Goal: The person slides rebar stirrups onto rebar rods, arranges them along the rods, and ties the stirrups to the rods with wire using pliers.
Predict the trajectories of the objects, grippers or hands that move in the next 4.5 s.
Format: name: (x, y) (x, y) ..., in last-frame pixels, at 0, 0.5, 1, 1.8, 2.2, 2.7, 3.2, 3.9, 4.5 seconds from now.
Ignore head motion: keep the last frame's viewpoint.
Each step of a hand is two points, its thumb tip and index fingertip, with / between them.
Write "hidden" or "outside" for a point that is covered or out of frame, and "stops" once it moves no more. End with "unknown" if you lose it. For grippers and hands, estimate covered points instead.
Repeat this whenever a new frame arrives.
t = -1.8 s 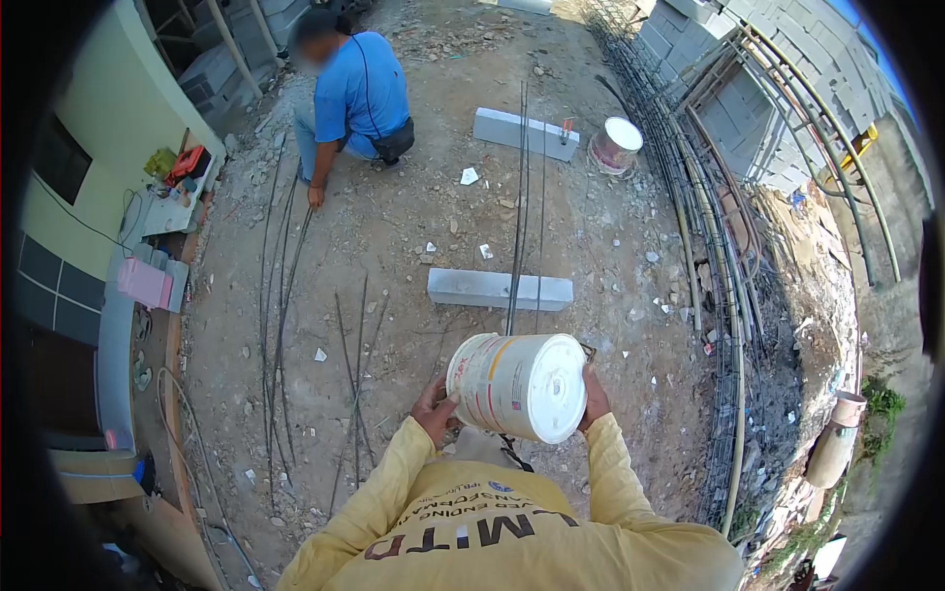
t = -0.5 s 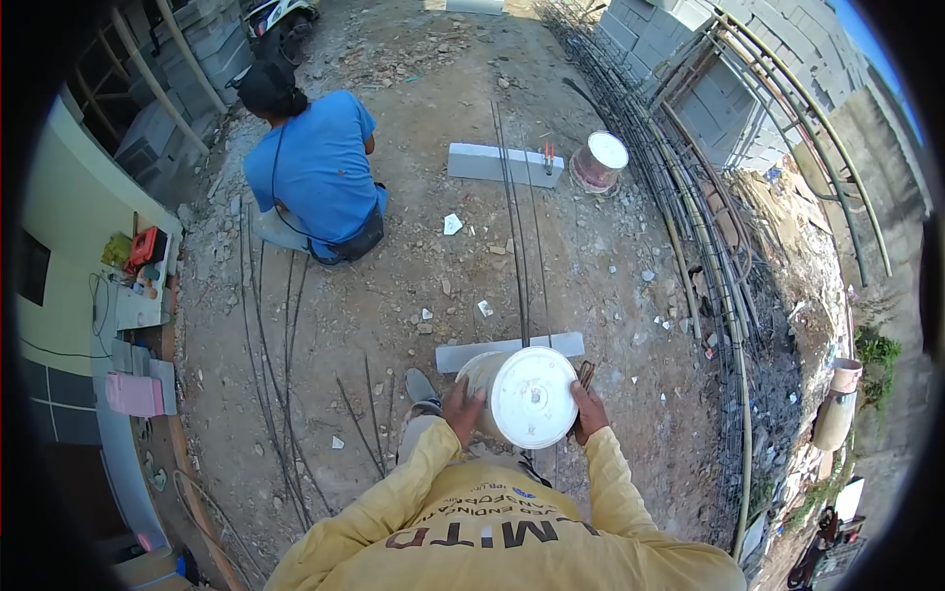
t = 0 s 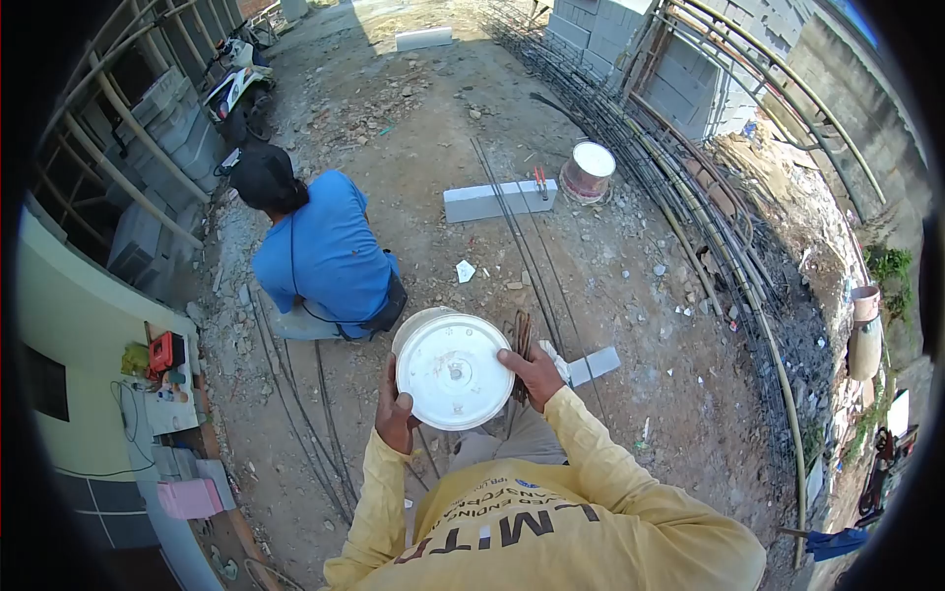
white plastic bucket: (453, 368) (411, 327) (498, 200) (536, 188) (509, 203) (459, 251) (447, 268) (457, 272) (457, 272)
bundle of rusty rebar stirrups: (521, 343) (478, 296) (552, 172) (569, 180) (536, 196) (562, 245) (572, 243) (559, 234) (535, 224)
left hand: (404, 395)/(398, 356) (362, 308)/(380, 306) (479, 151)/(477, 159) (531, 144)/(532, 150) (527, 171)/(530, 178) (485, 239)/(486, 247) (459, 260)/(461, 268) (495, 260)/(496, 263) (537, 215)/(538, 224)
right hand: (503, 355)/(502, 349) (459, 301)/(461, 301) (539, 168)/(537, 179) (563, 171)/(563, 181) (543, 197)/(542, 201) (568, 247)/(567, 248) (580, 244)/(577, 245) (564, 233)/(567, 233) (532, 223)/(537, 222)

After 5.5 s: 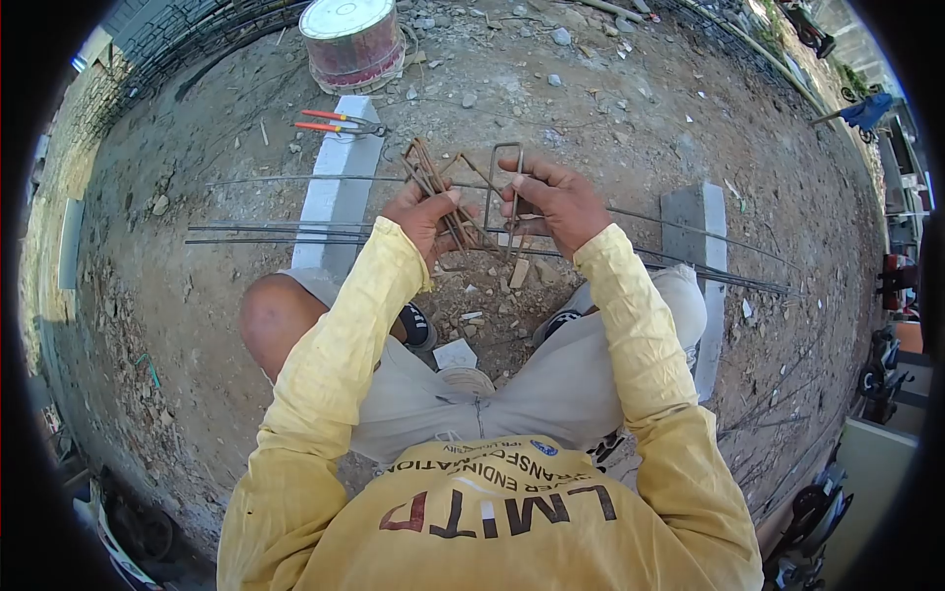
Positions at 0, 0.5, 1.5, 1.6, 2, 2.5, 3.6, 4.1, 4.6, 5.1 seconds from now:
bundle of rusty rebar stirrups: (461, 197) (496, 197) (504, 195) (502, 193) (494, 183) (482, 179) (508, 193) (493, 193) stops
left hand: (455, 193)/(451, 184) (499, 204)/(499, 190) (520, 237)/(502, 212) (514, 235)/(498, 210) (503, 214)/(497, 200) (492, 196)/(479, 183) (501, 200)/(507, 191) (480, 180)/(481, 171) stops
right hand: (518, 181)/(506, 168) (514, 197)/(505, 174) (527, 188)/(521, 169) (525, 190)/(519, 168) (514, 195)/(509, 170) (532, 193)/(529, 191) (535, 175)/(530, 168) (508, 194)/(505, 188) (505, 199)/(507, 189) (487, 215)/(502, 200)

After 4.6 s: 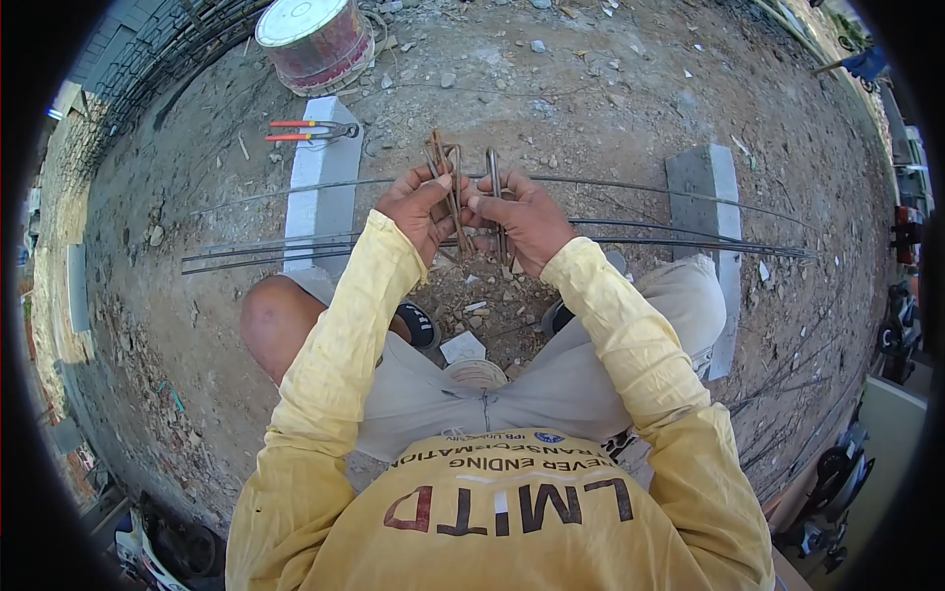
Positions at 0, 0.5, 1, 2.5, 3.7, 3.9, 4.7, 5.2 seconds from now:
bundle of rusty rebar stirrups: (464, 197) (465, 188) (475, 183) (463, 197) (470, 178) (423, 193) (472, 205) (477, 223)
left hand: (440, 179)/(445, 169) (446, 176)/(452, 170) (451, 180)/(448, 165) (444, 177)/(442, 172) (413, 147)/(403, 149) (421, 155)/(407, 151) (429, 166)/(429, 158) (452, 181)/(449, 171)
right hand: (478, 201)/(482, 187) (462, 221)/(479, 200) (478, 200)/(477, 195) (468, 221)/(472, 194) (527, 171)/(535, 152) (536, 165)/(539, 146) (506, 190)/(495, 182) (481, 217)/(474, 207)

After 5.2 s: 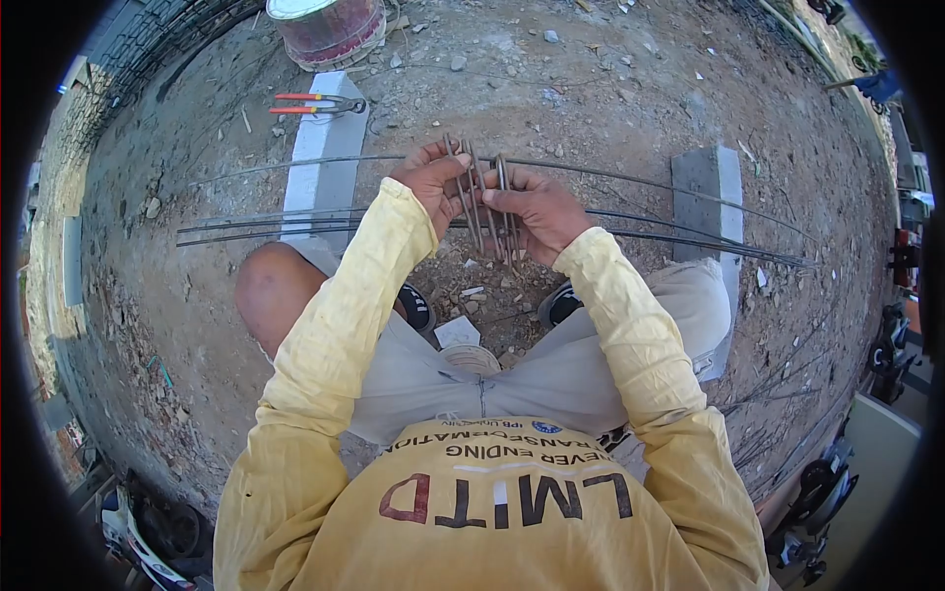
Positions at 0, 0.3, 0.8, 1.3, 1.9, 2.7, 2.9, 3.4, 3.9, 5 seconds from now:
bundle of rusty rebar stirrups: (484, 202) (484, 203) (479, 209) (486, 199) (489, 200) (251, 134) (149, 207) (229, 330) (257, 322) hidden
bunch of long rebar rods: (484, 219) (484, 219) (484, 219) (484, 219) (484, 219) (484, 219) (484, 219) (346, 256) (327, 261) (586, 230)
single long rebar rod: (487, 158) (487, 158) (487, 158) (487, 158) (487, 158) (487, 158) (352, 184) (431, 155) stops
left hand: (461, 158)/(459, 148) (473, 163)/(466, 149) (476, 175)/(489, 181) (473, 170)/(476, 176) (507, 204)/(494, 189) (265, 133)/(265, 125) (166, 206)/(166, 198) (242, 331)/(235, 333) (267, 325)/(261, 329) (277, 271)/(272, 269)
right hand: (490, 196)/(482, 186) (481, 204)/(477, 186) (486, 200)/(471, 190) (501, 187)/(493, 176) (503, 179)/(499, 171) (508, 166)/(507, 151) (497, 180)/(498, 172) (503, 205)/(520, 210) (476, 207)/(491, 204) (474, 234)/(495, 224)

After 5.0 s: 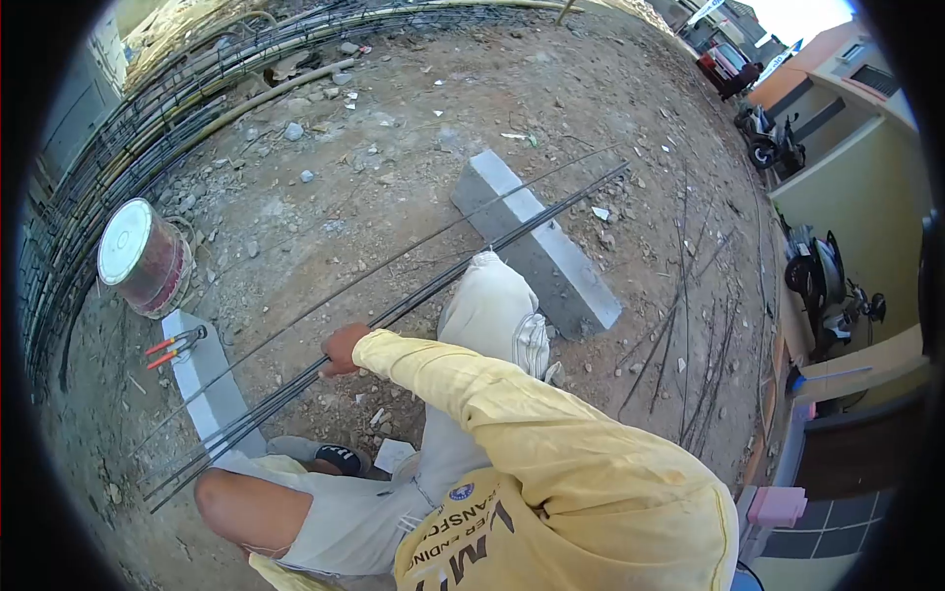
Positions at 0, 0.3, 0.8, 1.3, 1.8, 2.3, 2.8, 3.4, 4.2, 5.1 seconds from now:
bundle of rusty rebar stirrups: hidden hidden (236, 533) (241, 538) (243, 535) (239, 535) (238, 543) (171, 541) (135, 481) (166, 449)
bunch of long rebar rods: (391, 315) (405, 306) (284, 397) (276, 403) (279, 398) (279, 398) (279, 398) (279, 398) (258, 416) (256, 417)
single long rebar rod: (381, 266) (381, 266) (381, 266) (381, 266) (381, 266) (279, 323) (277, 339) (276, 339) (326, 319) (326, 319)
left hand: (230, 491)/(227, 493) (231, 458)/(228, 461) (249, 521)/(252, 531) (251, 520)/(250, 531) (252, 518)/(250, 529) (251, 520)/(250, 530) (240, 543)/(241, 546) (168, 533)/(172, 540) (147, 489)/(143, 491) (174, 457)/(172, 453)
right hand: (326, 376)/(339, 358) (329, 373)/(341, 357) (318, 370)/(333, 360) (308, 376)/(320, 366) (302, 354)/(304, 335) (325, 308)/(327, 300) (318, 328)/(315, 314) (324, 319)/(323, 308) (324, 351)/(325, 341) (301, 369)/(301, 358)

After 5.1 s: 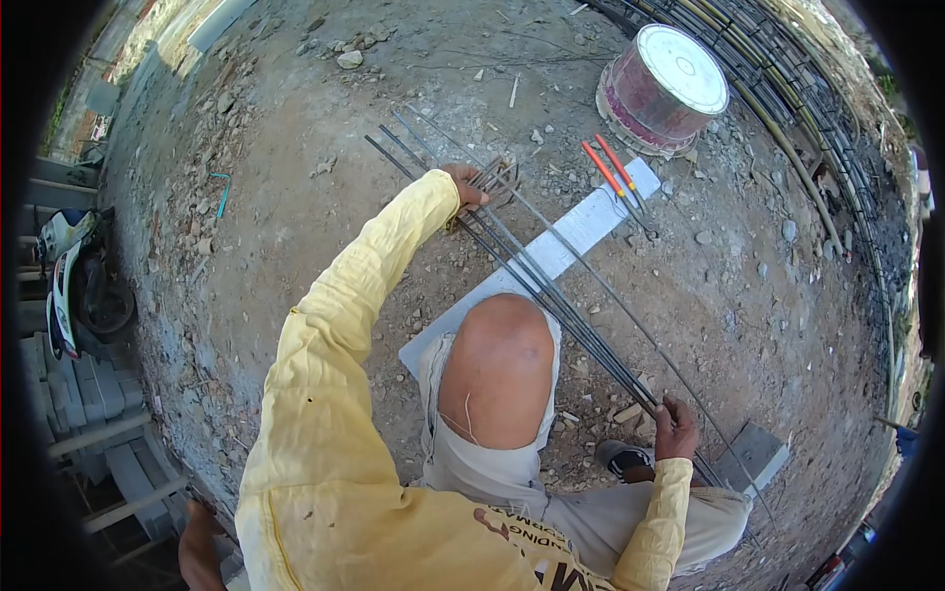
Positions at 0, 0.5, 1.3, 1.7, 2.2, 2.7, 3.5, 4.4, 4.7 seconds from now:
bundle of rusty rebar stirrups: (492, 185) (495, 204) (496, 217) (491, 216) (489, 216) (502, 209) (509, 223) (515, 243) (517, 233)
bunch of long rebar rods: (583, 332) (585, 335) (587, 334) (594, 346) (603, 352) (609, 359) (604, 353) (624, 373) (624, 373)
left hand: (487, 200)/(483, 188) (469, 194)/(475, 187) (445, 181)/(442, 169) (482, 233)/(465, 218) (472, 224)/(469, 221) (499, 224)/(487, 209) (512, 228)/(497, 206) (504, 216)/(496, 203) (495, 214)/(488, 201)
right hand: (662, 410)/(668, 401) (662, 412)/(668, 400) (664, 416)/(670, 404) (662, 420)/(668, 406) (663, 430)/(670, 418) (667, 429)/(675, 417) (651, 414)/(654, 402) (537, 232)/(528, 231) (534, 235)/(528, 229)

